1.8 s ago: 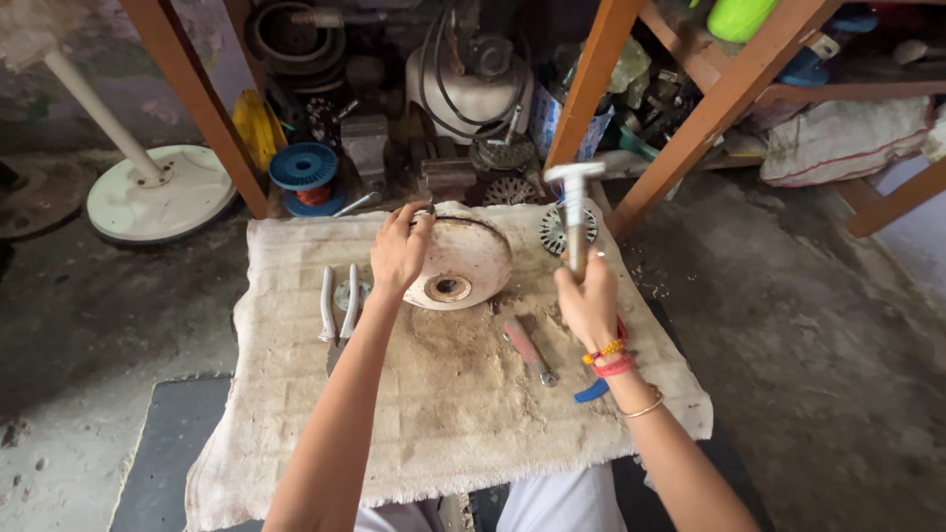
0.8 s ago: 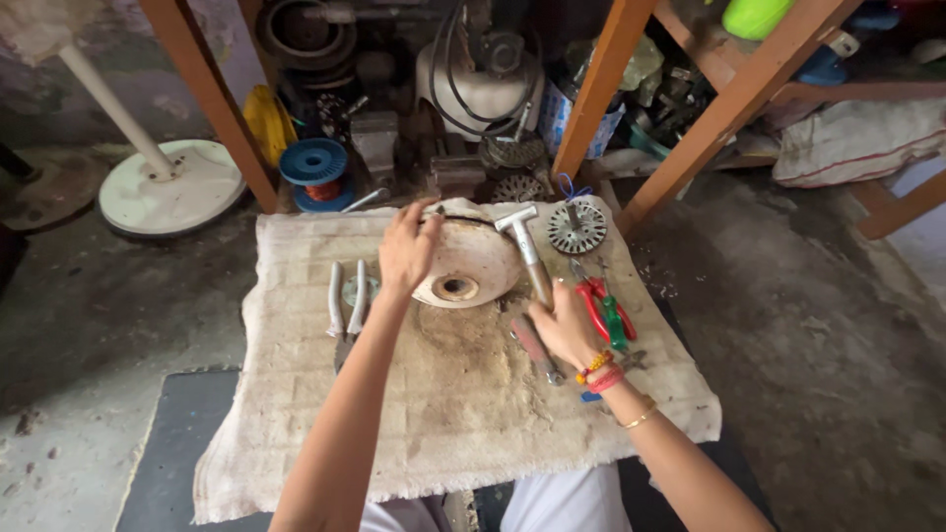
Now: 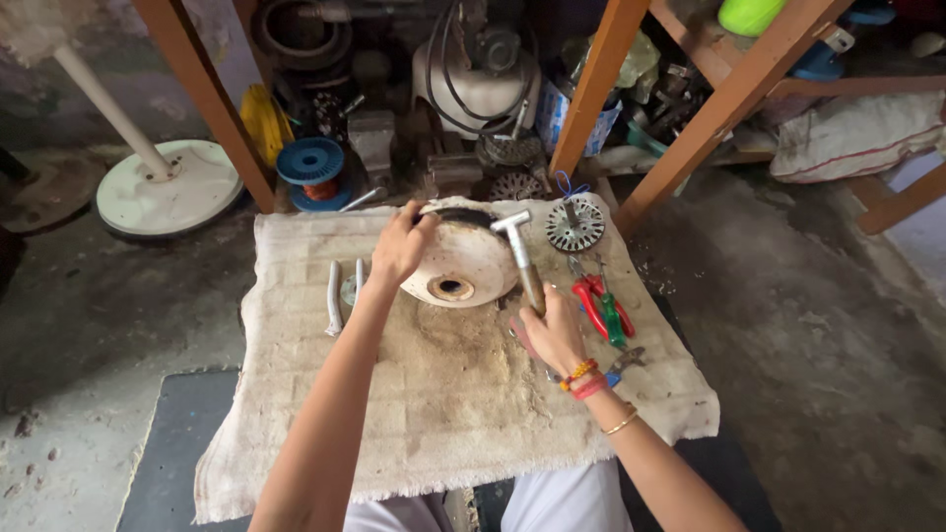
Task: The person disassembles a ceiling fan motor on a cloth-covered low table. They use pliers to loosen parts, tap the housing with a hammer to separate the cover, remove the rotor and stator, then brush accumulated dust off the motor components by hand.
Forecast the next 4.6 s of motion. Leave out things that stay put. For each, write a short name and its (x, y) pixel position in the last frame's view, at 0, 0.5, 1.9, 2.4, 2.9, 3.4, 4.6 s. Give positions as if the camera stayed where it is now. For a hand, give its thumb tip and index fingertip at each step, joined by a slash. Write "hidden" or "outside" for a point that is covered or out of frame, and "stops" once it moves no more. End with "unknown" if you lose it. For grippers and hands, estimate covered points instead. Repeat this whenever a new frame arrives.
small metal hammer: (526, 266) (541, 285) (540, 293) stops
round fan motor cover, white outside and dark inside: (461, 267) (467, 269) (470, 322) (488, 330) (497, 334) (498, 333) (492, 342)
fan motor housing with copper-wound stator: (461, 211) (472, 213) (433, 241) (433, 239) (425, 239) (407, 244) (409, 246)
left hand: (432, 219)/(425, 204) (440, 224)/(432, 205) (394, 222)/(397, 194) (393, 213)/(396, 191) (377, 220)/(378, 203) (354, 239)/(357, 219) (355, 241)/(350, 226)
right hand: (525, 301)/(534, 303) (547, 278)/(567, 252) (499, 340)/(512, 312) (531, 351)/(533, 334) (554, 372)/(543, 307) (554, 323)/(557, 288) (459, 181)/(447, 180)

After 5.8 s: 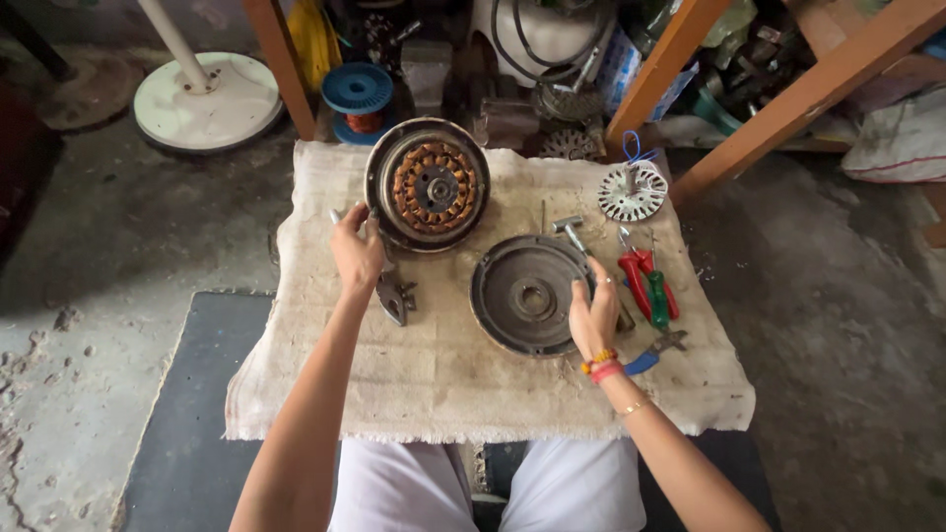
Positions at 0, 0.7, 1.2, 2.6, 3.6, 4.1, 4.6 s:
round fan motor cover, white outside and dark inside: (532, 296) (504, 275) stops
fan motor housing with copper-wound stator: (427, 186) (427, 186) (427, 186) (443, 167) (419, 178) (424, 177) (429, 174)
white-handled pliers: (381, 279) (367, 246) (374, 268) stops
left hand: (372, 212)/(366, 194) (372, 229)/(349, 203) (448, 262)/(438, 240) (403, 103)/(397, 115) (378, 116)/(372, 119) (363, 137)/(358, 127) (368, 141)/(368, 134)
right hand: (574, 267)/(591, 242) (564, 204)/(556, 191) (587, 266)/(577, 245) (584, 273)/(581, 255) stops

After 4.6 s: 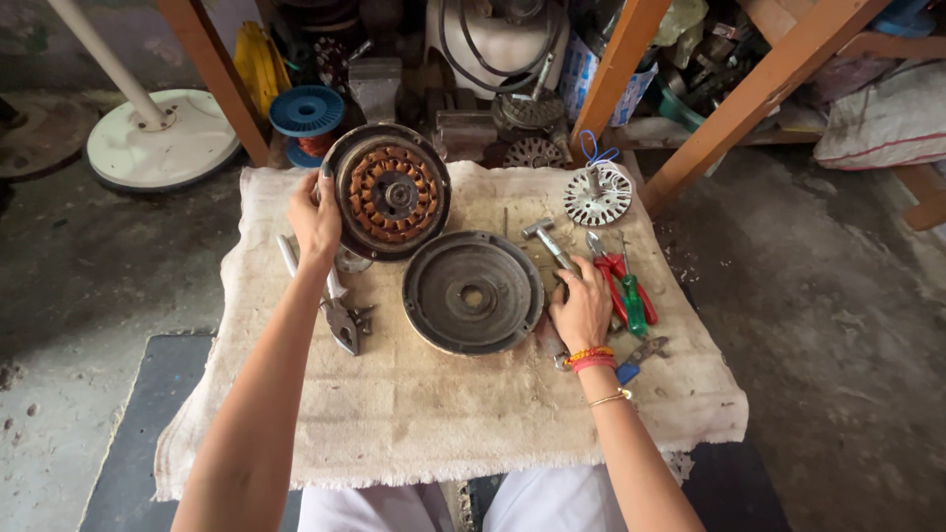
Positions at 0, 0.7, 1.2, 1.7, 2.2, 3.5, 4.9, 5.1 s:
round fan motor cover, white outside and dark inside: (473, 293) (473, 293) (472, 288) (476, 281) (482, 271) stops
folded reddish sandpaper strip: (547, 334) (547, 334) (547, 334) (574, 265) (479, 252) (463, 285) (446, 283) (454, 270)
left hand: (326, 165)/(327, 158) (340, 218)/(323, 203) (415, 284)/(405, 261) (416, 278)/(410, 252) (425, 267)/(422, 254) (429, 278)/(421, 254) stops
right hand: (558, 283)/(557, 266) (558, 284)/(557, 268) (548, 289)/(551, 281) (580, 274)/(580, 250) (498, 244)/(483, 223) (454, 273)/(449, 268) (444, 270)/(441, 265) (453, 258)/(449, 253)

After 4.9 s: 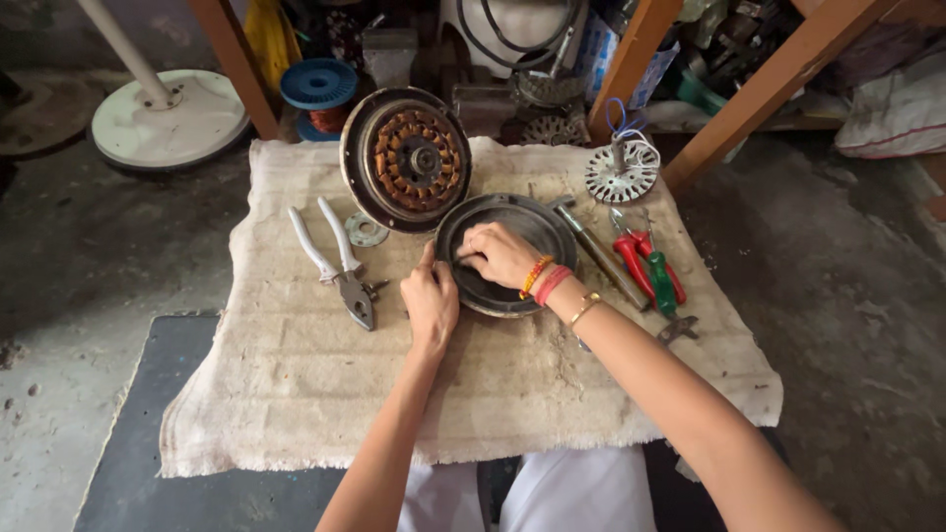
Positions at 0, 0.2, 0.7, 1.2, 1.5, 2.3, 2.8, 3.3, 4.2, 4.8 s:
folded reddish sandpaper strip: (466, 259) (474, 244) (467, 259) (475, 240) (479, 234) (460, 257) (477, 234) (480, 232) (474, 256) (478, 230)
right hand: (457, 254)/(454, 248) (467, 241)/(462, 236) (460, 253)/(455, 246) (462, 243)/(458, 237) (467, 237)/(463, 229) (456, 250)/(450, 244) (467, 233)/(461, 231) (469, 232)/(468, 227) (468, 254)/(464, 247) (476, 234)/(473, 228)

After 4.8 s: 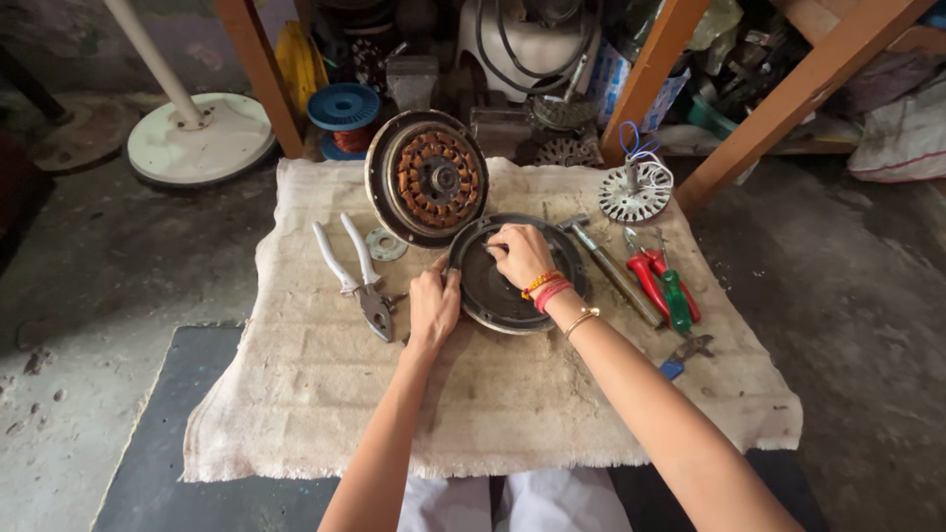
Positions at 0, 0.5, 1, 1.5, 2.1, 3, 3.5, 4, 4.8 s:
folded reddish sandpaper strip: (492, 247) (487, 271) (497, 252) (495, 248) (485, 258) (482, 256) (484, 283) (488, 253) (481, 260)
right hand: (489, 251)/(487, 245) (480, 270)/(477, 262) (490, 271)/(483, 269) (492, 250)/(488, 247) (475, 259)/(472, 255) (480, 254)/(478, 250) (479, 280)/(473, 275) (483, 255)/(479, 249) (480, 267)/(476, 259)

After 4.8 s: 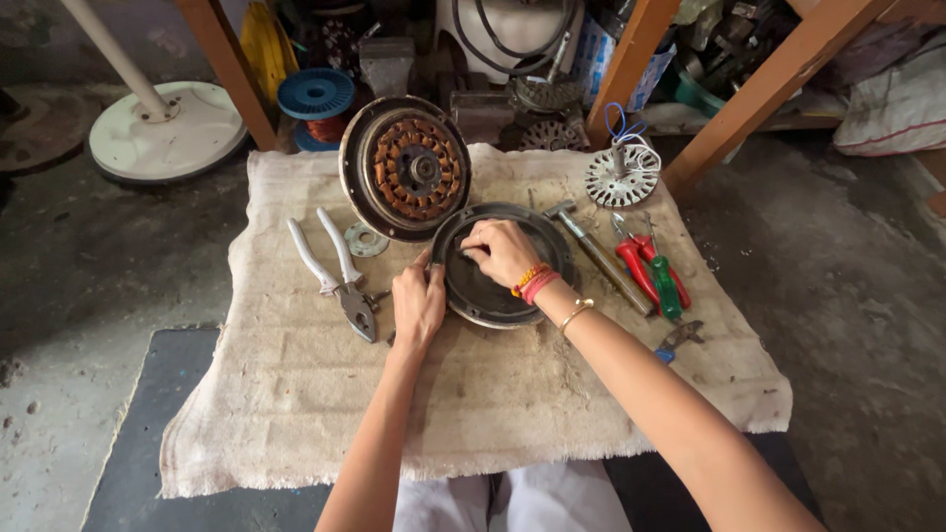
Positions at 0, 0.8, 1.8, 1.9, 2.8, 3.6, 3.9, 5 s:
folded reddish sandpaper strip: (469, 250) (472, 262) (462, 258) (475, 233) (466, 257) (474, 271) (469, 270) (468, 241)
right hand: (467, 257)/(463, 249) (480, 263)/(466, 261) (460, 254)/(454, 248) (471, 233)/(468, 227) (468, 255)/(463, 249) (470, 272)/(464, 266) (471, 267)/(464, 261) (460, 246)/(457, 240)

